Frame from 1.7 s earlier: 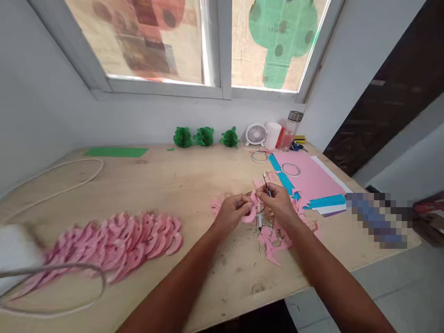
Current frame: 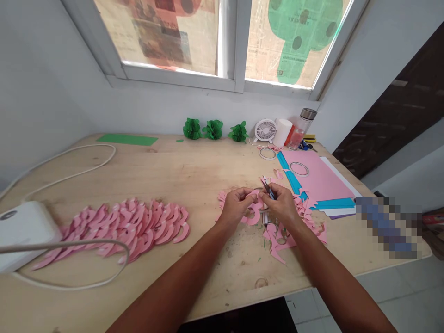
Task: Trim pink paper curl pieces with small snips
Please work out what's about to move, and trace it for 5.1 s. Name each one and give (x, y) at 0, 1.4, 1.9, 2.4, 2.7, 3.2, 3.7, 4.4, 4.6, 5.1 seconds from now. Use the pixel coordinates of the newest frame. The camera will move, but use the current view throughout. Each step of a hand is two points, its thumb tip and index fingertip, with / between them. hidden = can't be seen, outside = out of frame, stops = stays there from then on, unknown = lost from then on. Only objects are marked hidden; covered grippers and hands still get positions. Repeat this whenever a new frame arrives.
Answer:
pink paper curl piece: (253, 214) (251, 212) (252, 212) (254, 204) (253, 199) (247, 189) (251, 192) (253, 197) (255, 197) (252, 194)
left hand: (261, 196)/(258, 198) (257, 194)/(254, 197) (259, 194)/(255, 197) (260, 197)/(257, 199) (255, 194)/(253, 194) (251, 191)/(245, 177) (254, 193)/(245, 181) (256, 197)/(250, 183) (253, 196)/(254, 186) (250, 195)/(254, 189)

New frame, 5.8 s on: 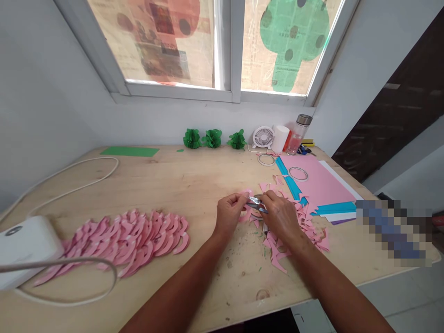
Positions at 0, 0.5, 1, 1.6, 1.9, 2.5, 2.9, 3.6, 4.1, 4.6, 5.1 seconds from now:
small metal snips: (257, 203) (256, 204) (260, 200) (263, 201) (262, 201) (260, 203) (260, 203) (261, 203) (262, 204) (263, 201) (266, 199)
left hand: (249, 196)/(252, 203) (249, 200)/(250, 205) (246, 197)/(249, 201) (254, 204)/(253, 200) stops

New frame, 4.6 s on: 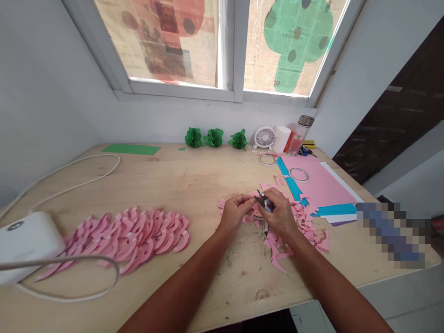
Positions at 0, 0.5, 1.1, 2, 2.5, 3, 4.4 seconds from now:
small metal snips: (264, 202) (267, 199) (268, 195) (270, 193) (265, 199) (263, 202) (254, 209)
pink paper curl piece: (253, 207) (255, 206) (253, 205) (256, 205) (252, 204) (251, 204) (248, 196)
left hand: (257, 201)/(257, 201) (256, 202)/(259, 199) (250, 205)/(256, 195) (257, 203)/(257, 208) (255, 203)/(254, 209) (255, 202)/(256, 206) (252, 198)/(252, 204)

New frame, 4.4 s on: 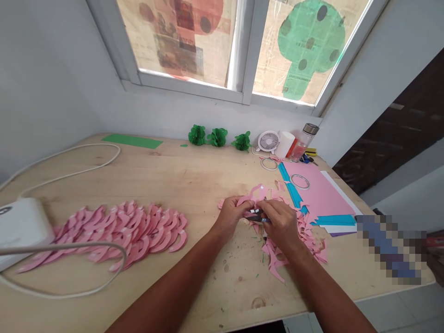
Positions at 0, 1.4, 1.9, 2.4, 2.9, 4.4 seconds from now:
small metal snips: (257, 214) (267, 209) (271, 204) (272, 201) (273, 199) (279, 196)
pink paper curl piece: (251, 200) (251, 205) (255, 207) stops
right hand: (266, 210)/(256, 208) (268, 209)/(260, 201) (262, 205)/(264, 213) (262, 203)/(262, 208) (261, 203)/(263, 208) (267, 199)/(267, 203)

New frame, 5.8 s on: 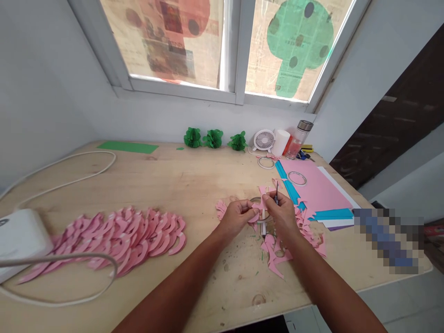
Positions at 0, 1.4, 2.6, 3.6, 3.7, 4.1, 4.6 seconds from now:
small metal snips: (276, 193) (279, 198) (277, 194) (273, 196) (272, 196) (264, 200) (260, 206)
pink paper curl piece: (254, 215) (250, 213) (150, 227) hidden hidden hidden hidden
pink paper curl piece: hidden hidden (220, 214) (228, 214) (229, 214) (246, 220) (249, 221)
left hand: (264, 211)/(260, 215) (252, 203)/(252, 207) (146, 229)/(149, 224) (221, 222)/(226, 224) (221, 220)/(225, 224) (240, 221)/(242, 223) (247, 215)/(243, 208)
right hand: (265, 197)/(267, 202) (268, 194)/(266, 196) (267, 196)/(265, 197) (264, 199)/(262, 203) (264, 200)/(262, 203) (256, 205)/(254, 208) (251, 211)/(253, 216)

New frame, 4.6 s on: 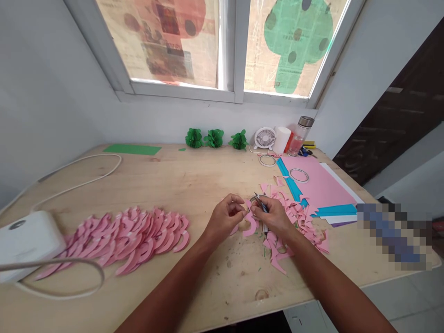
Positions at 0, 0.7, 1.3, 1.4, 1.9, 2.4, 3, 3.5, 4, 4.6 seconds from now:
small metal snips: (261, 203) (256, 208) (253, 211) (253, 212) (252, 213) (251, 214) (250, 213) (250, 216) (248, 217) (246, 218)
pink paper curl piece: (250, 218) (240, 209) (239, 209) (238, 210) (232, 207) (225, 198) (230, 202) (233, 207) stops
left hand: (248, 213)/(244, 206) (244, 206)/(241, 207) (242, 206)/(242, 207) (242, 206)/(242, 207) (238, 203)/(233, 201) (227, 199)/(225, 185) (234, 208)/(241, 204) (238, 214)/(243, 211) (236, 213)/(240, 216) (235, 212)/(238, 218)
right hand: (252, 208)/(254, 214) (248, 213)/(251, 214) (250, 216)/(253, 218) (250, 216)/(253, 219) (251, 216)/(254, 219) (252, 217)/(255, 219) (251, 217)/(253, 218) (253, 219)/(253, 219) stops

